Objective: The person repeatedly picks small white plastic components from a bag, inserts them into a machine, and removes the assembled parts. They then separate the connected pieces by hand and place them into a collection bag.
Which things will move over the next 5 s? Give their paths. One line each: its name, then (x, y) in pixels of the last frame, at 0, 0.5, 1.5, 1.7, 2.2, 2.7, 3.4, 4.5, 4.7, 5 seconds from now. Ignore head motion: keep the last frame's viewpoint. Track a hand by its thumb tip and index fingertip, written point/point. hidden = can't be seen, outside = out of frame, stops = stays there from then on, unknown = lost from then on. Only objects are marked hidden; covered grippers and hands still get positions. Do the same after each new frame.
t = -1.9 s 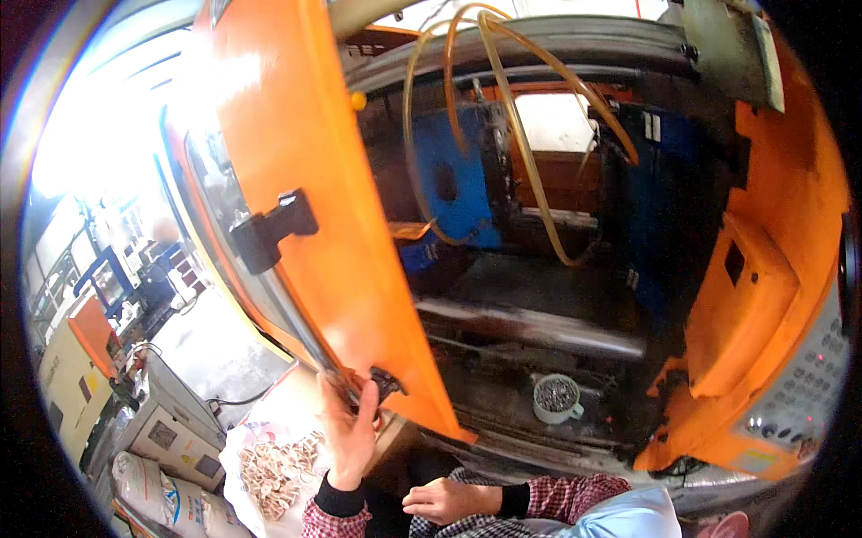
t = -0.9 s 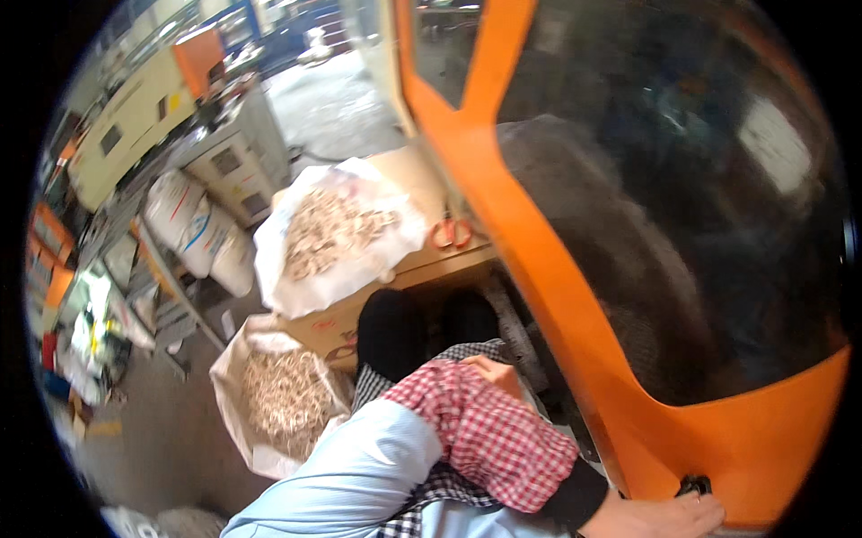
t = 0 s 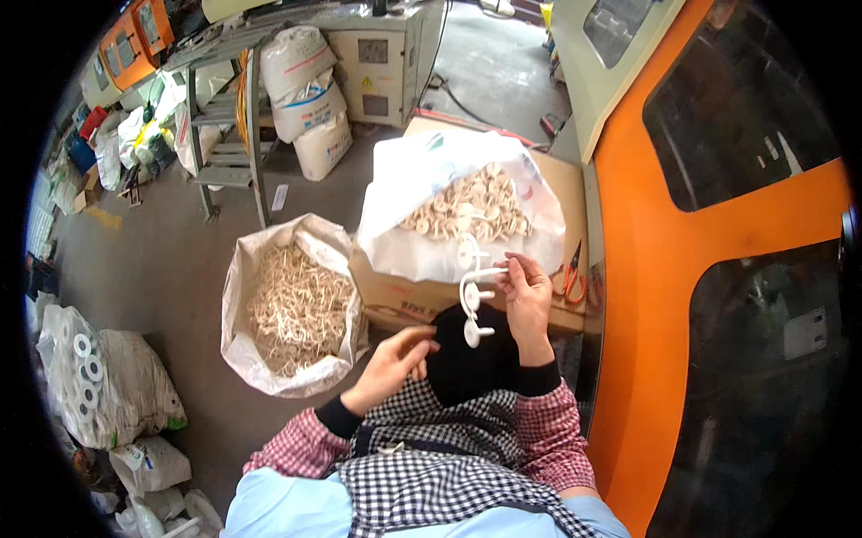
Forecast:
white plastic molding runner: (469, 286) (421, 320) (394, 274) (420, 296) (442, 324) (437, 328) (462, 327) (444, 322) (449, 328) (457, 326)
white plastic disc with stem: (473, 332) (452, 370) hidden hidden hidden hidden hidden hidden hidden hidden
white plastic disc with stem: (473, 296) (432, 342) (410, 300) (425, 324) (440, 355) hidden hidden hidden hidden hidden
white plastic disc with stem: (465, 219) (383, 271) (360, 240) (397, 252) (439, 277) (439, 375) (468, 294) (457, 352) (451, 359) (458, 355)
white plastic disc with stem: (467, 253) (406, 305) (384, 270) (409, 287) (441, 304) (437, 352) hidden hidden hidden (443, 340)
left hand: (428, 348)/(440, 341) (428, 347)/(434, 343) (405, 305)/(410, 304) (420, 322)/(422, 323) (435, 347)/(442, 346) (416, 337)/(427, 326) (440, 335)/(444, 323) (438, 337)/(450, 350) (446, 349)/(457, 361) (449, 347)/(456, 355)
right hand: (514, 261)/(507, 254) (450, 374)/(443, 369) (470, 223)/(458, 242) (429, 323)/(418, 311) (453, 358)/(447, 345) (466, 285)/(458, 292) (461, 318)/(453, 309) (466, 349)/(455, 337) (462, 359)/(451, 341) (463, 371)/(464, 349)

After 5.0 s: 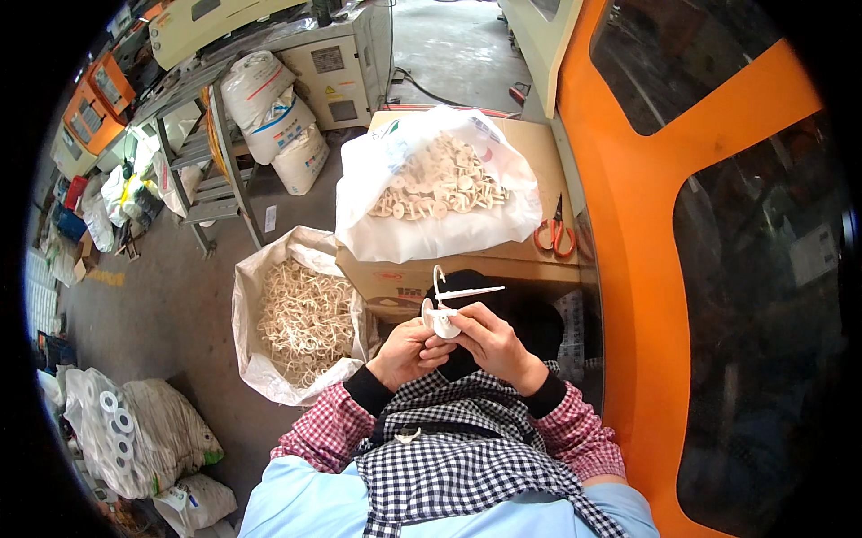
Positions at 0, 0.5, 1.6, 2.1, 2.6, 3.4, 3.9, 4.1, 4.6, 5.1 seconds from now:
white plastic molding runner: (439, 296) (444, 293) (430, 288) (429, 291) (403, 263) (441, 379) hidden hidden hidden hidden
white plastic disc with stem: (446, 324) (450, 314) (440, 310) (451, 347) hidden hidden hidden hidden hidden hidden
white plastic disc with stem: (428, 312) (433, 302) hidden (446, 321) (423, 301) (433, 326) (463, 306) (460, 302) (457, 321) (462, 325)
left hand: (438, 319)/(446, 326) (443, 313)/(446, 329) (445, 308)/(453, 316) (439, 305)/(443, 316) (389, 277)/(393, 289) (418, 362)/(416, 356) (288, 363)/(285, 374) (275, 350)/(267, 356) (462, 347)/(456, 299) (459, 346)/(464, 316)
right hand: (454, 340)/(448, 316) (466, 328)/(457, 306) (460, 329)/(452, 304) (460, 326)/(449, 313) (464, 196)/(467, 195) (444, 312)/(448, 329) (474, 304)/(463, 319) (469, 301)/(457, 314) (464, 325)/(459, 320) (471, 328)/(467, 325)

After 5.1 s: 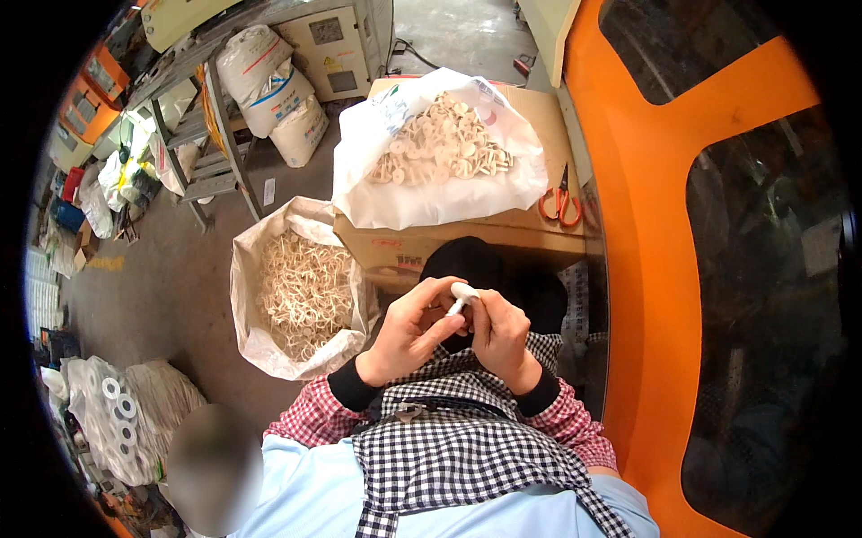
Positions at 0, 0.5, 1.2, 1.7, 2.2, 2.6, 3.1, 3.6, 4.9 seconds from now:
white plastic disc with stem: (462, 295) (461, 271) hidden hidden hidden hidden hidden hidden hidden
left hand: (458, 317)/(464, 285) (460, 274)/(464, 264) outside outside (726, 360)/(727, 347) (721, 206)/(707, 202) (708, 192)/(697, 179) (701, 193)/(693, 185) (405, 212)/(403, 206)
right hand: (471, 298)/(467, 295) (470, 276)/(467, 283) (502, 354)/(506, 342) (533, 394)/(537, 379) (617, 461)/(597, 454) (767, 361)/(766, 346) (818, 314)/(814, 310) (823, 295)/(820, 289) (466, 189)/(470, 180)

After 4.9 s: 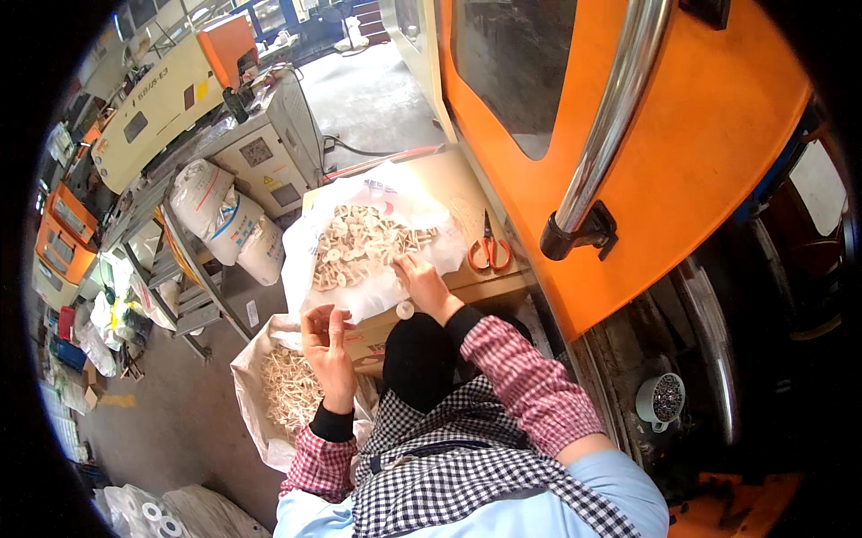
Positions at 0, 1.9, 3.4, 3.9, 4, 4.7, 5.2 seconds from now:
small metal inserts: hidden (672, 379) (670, 320) (669, 284) (678, 288) (671, 281) (661, 309)
left hand: (337, 312)/(336, 307) (676, 368)/(674, 376) (667, 317)/(669, 319) (663, 280)/(668, 284) (671, 280)/(676, 285) (668, 274)/(670, 283) (658, 301)/(662, 310)
right hand: (398, 271)/(399, 262) (679, 384)/(684, 379) (758, 192)/(769, 195) (691, 270)/(692, 264) (684, 292)/(688, 282) (747, 232)/(745, 232) (773, 179)/(774, 182)

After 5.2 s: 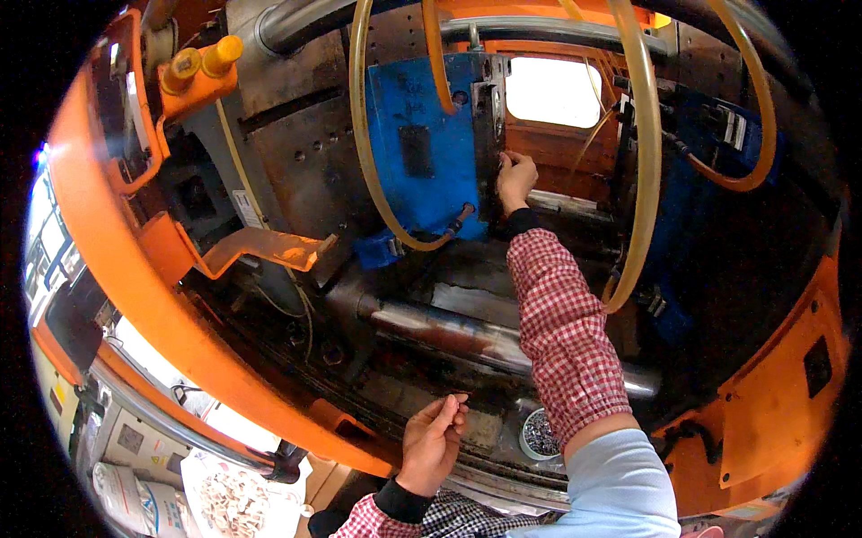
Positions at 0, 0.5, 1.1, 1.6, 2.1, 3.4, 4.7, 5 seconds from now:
small metal inserts: (459, 399) (461, 397) (440, 384) (459, 399) (455, 402) (440, 398) (498, 102) (500, 101)
left hand: (449, 399)/(463, 397) (451, 401)/(460, 394) (431, 381)/(445, 383) (449, 398)/(464, 399) (444, 403)/(460, 403) (434, 396)/(457, 406) (244, 443)/(235, 422) (245, 444)/(238, 425)
right hand: (503, 154)/(507, 154) (501, 167)/(504, 153) (453, 395)/(448, 381) (520, 142)/(523, 136) (503, 127)/(511, 117) (451, 397)/(451, 386) (502, 100)/(506, 100) (501, 108)/(503, 101)

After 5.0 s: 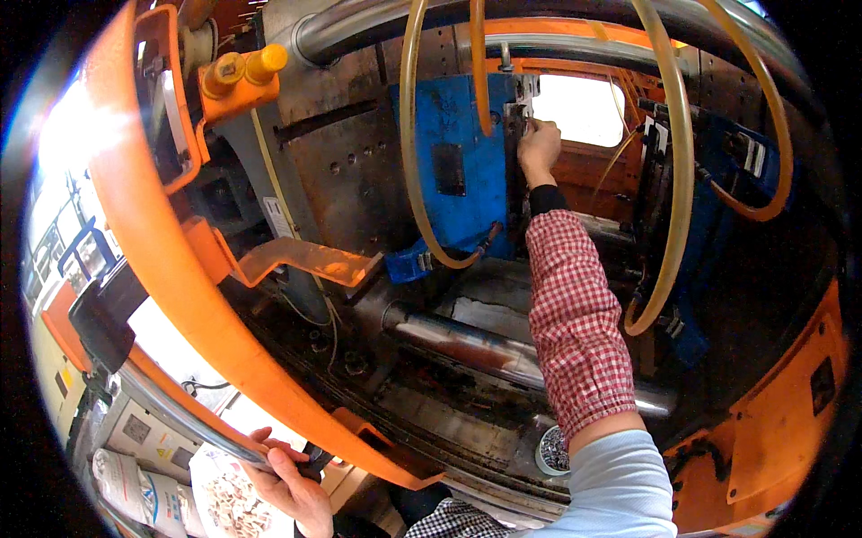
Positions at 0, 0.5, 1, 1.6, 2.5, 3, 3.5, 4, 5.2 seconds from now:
orange sliding machine door: (168, 316) (160, 276) (244, 345) (561, 443) (346, 449) stops
white plastic molding runner: hidden hidden hidden hidden (293, 489) outside outside outside outside
left hand: (266, 448)/(258, 428) (285, 433)/(286, 430) (404, 507)/(396, 495) outside outside outside outside outside outside
right hand: (528, 128)/(529, 121) (530, 142)/(535, 118) outside outside (284, 483)/(286, 473) (298, 533)/(295, 534) outside outside outside

